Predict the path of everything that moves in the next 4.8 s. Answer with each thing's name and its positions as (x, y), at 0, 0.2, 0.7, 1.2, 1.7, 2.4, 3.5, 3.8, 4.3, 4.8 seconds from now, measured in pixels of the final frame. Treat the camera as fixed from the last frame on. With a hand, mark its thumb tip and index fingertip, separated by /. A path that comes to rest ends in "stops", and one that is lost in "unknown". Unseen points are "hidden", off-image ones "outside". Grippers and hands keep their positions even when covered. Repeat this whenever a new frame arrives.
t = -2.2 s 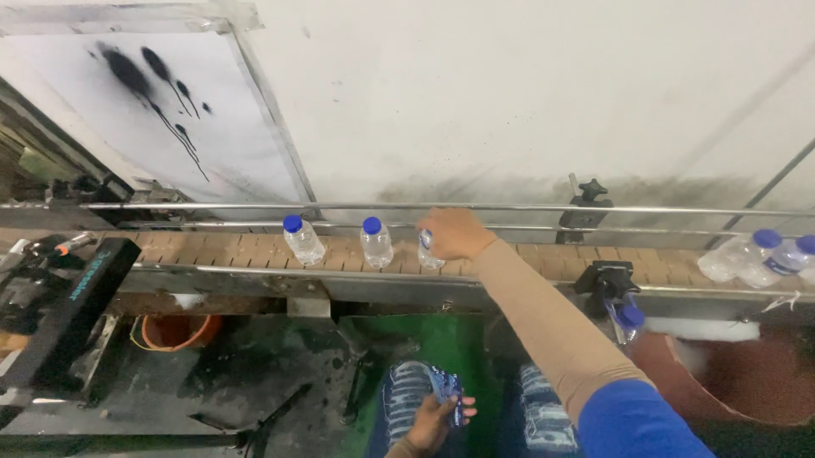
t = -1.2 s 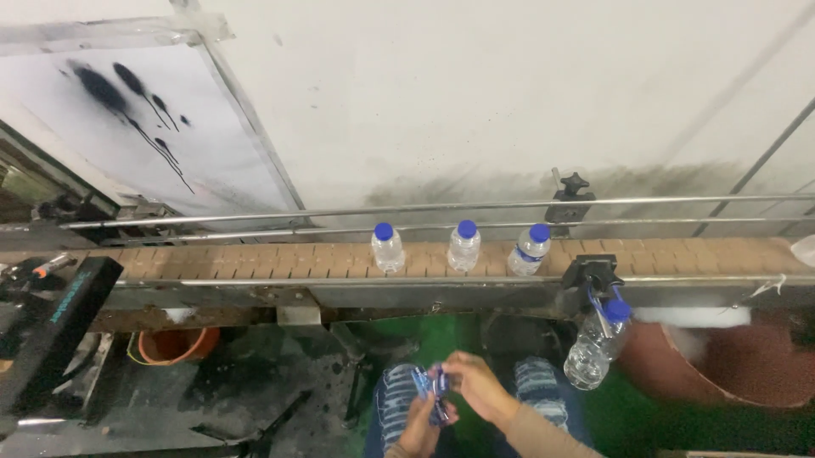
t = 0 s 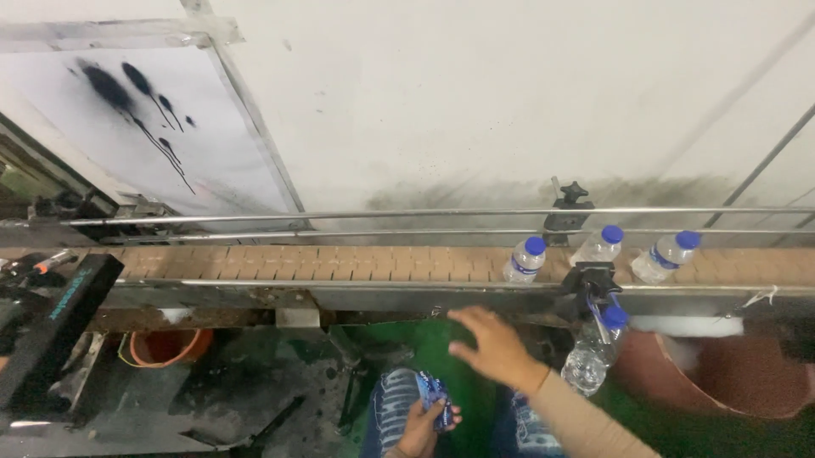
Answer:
blue label sleeve: hidden (441, 397) (449, 393) (539, 249) (543, 263) (585, 295) (571, 282) stops
right hand: (449, 348)/(446, 314) (441, 409)/(444, 402) (446, 392)/(446, 400) (534, 259)/(533, 253) (533, 261)/(536, 265) (537, 260)/(539, 265) (539, 259)/(540, 263) (537, 259)/(540, 262) (538, 260)/(538, 255) (537, 259)/(538, 256)

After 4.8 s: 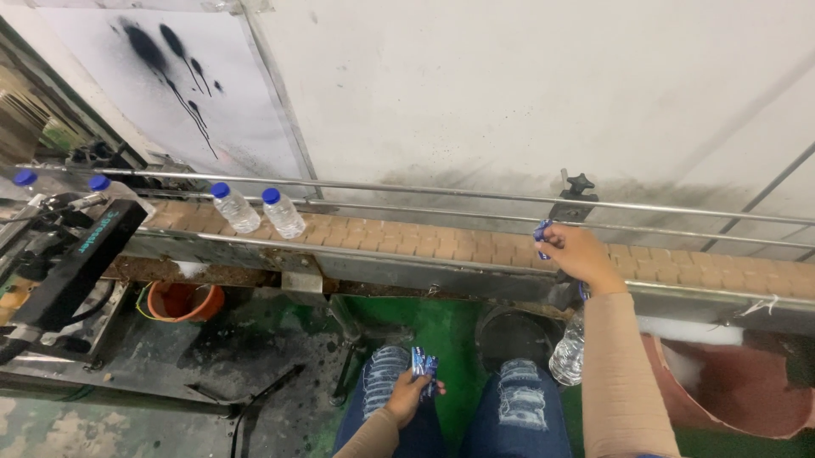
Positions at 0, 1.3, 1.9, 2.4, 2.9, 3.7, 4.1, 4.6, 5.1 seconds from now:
blue label sleeve: (541, 238) (353, 196) (418, 227) (465, 214) (465, 214) (465, 214) (465, 214) (465, 214) hidden
blue label sleeve: hidden hidden hidden (396, 355) (360, 250) (431, 228) (483, 218) stops
blue label sleeve: hidden hidden hidden hidden hidden hidden (407, 357) (396, 275) (417, 208)
left hand: (429, 374)/(435, 369) (425, 370)/(430, 367) (426, 371)/(429, 369) (424, 366)/(424, 359) (412, 365)/(425, 366) (429, 372)/(432, 369) (424, 365)/(429, 365) (412, 362)/(428, 370) (428, 370)/(432, 368)
right hand: (536, 244)/(538, 242) (398, 209)/(400, 210) (458, 260)/(451, 214) (416, 369)/(421, 368) (411, 265)/(411, 269) (459, 255)/(453, 216) (416, 377)/(419, 365) (423, 284)/(422, 285) (457, 226)/(436, 213)

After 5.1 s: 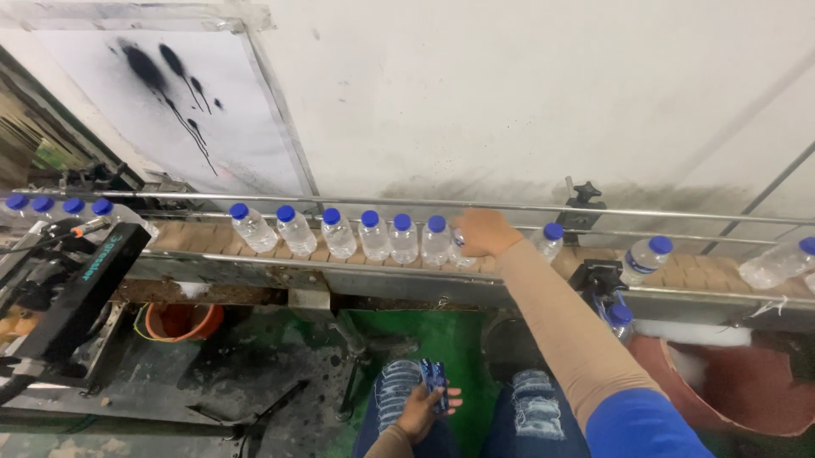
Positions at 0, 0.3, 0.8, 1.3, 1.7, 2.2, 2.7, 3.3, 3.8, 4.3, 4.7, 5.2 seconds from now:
blue label sleeve: (458, 238) (495, 254) (598, 251) (598, 251) (598, 251) (598, 251) (598, 251) hidden hidden hidden hidden hidden
blue label sleeve: hidden hidden (442, 383) (491, 214) (519, 242) (625, 241) (625, 241) (625, 241) (625, 241) (625, 241) hidden hidden
blue label sleeve: hidden hidden hidden hidden hidden (448, 377) (540, 251) (609, 246) (685, 240) stops
blue label sleeve: hidden hidden hidden hidden hidden hidden hidden hidden hidden (488, 237) (511, 247) (573, 256)
right hand: (468, 239)/(446, 227) (489, 270)/(476, 219) (440, 393)/(441, 391) (463, 236)/(468, 239) (510, 257)/(494, 225) (441, 389)/(443, 366) (512, 257)/(513, 257) (578, 253)/(589, 248) (438, 392)/(442, 365) (477, 248)/(474, 250) (521, 252)/(506, 232) (448, 355)/(455, 319)

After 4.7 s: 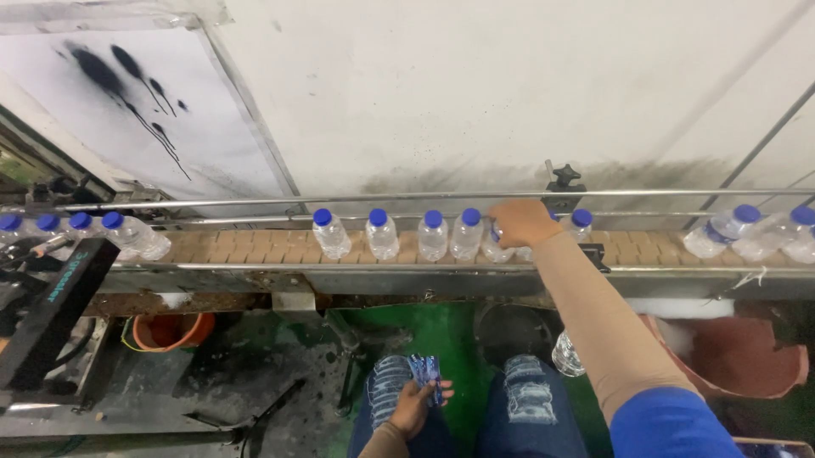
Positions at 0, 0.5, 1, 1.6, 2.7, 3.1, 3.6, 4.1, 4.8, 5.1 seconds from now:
blue label sleeve: (495, 235) (557, 241) (557, 241) (557, 241) hidden hidden hidden hidden hidden hidden
blue label sleeve: hidden hidden (453, 313) (547, 231) (692, 238) (692, 238) (692, 238) hidden hidden hidden
blue label sleeve: hidden hidden hidden hidden (422, 286) (447, 204) (499, 222) (560, 216) (667, 233) (667, 233)
left hand: (434, 380)/(440, 378) (435, 378)/(434, 376) (420, 372)/(434, 379) (430, 378)/(437, 377) (416, 369)/(432, 374) (429, 376)/(437, 377) (430, 378)/(437, 372) (431, 378)/(439, 375) (433, 377)/(434, 374) (423, 372)/(432, 372)
right hand: (505, 240)/(489, 220) (437, 349)/(443, 312) (456, 308)/(456, 313) (552, 239)/(548, 230) (423, 288)/(423, 298) (447, 213)/(440, 196) (506, 232)/(501, 213) (567, 230)/(553, 211) (444, 360)/(447, 317) (428, 371)/(431, 375)

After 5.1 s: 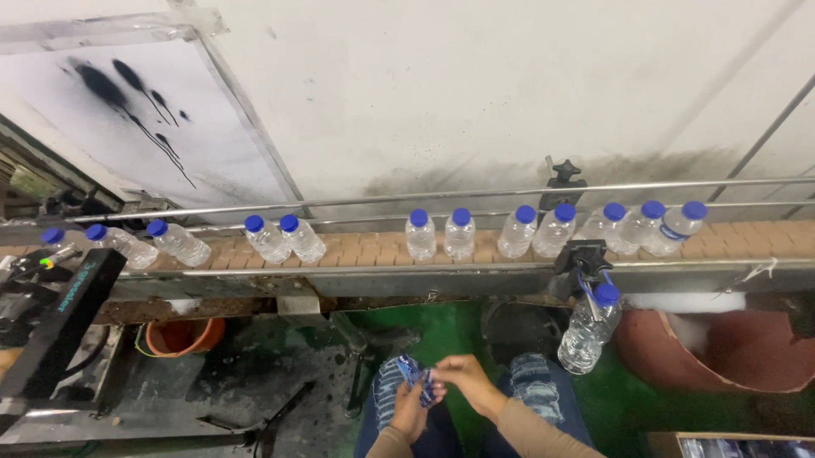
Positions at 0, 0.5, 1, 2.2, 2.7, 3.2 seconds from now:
blue label sleeve: (429, 378) (510, 213) (558, 231) (723, 234) (723, 234) hidden
blue label sleeve: hidden hidden hidden (489, 228) (537, 242) (605, 241)
left hand: (426, 374)/(435, 374) (432, 381)/(443, 375) (439, 383)/(442, 384) (437, 379)/(443, 373) (439, 381)/(440, 380) (425, 373)/(442, 378)
right hand: (430, 372)/(432, 377) (511, 216)/(513, 183) (549, 244)/(554, 199) (492, 229)/(480, 194) (538, 252)/(522, 208) (434, 384)/(435, 382)

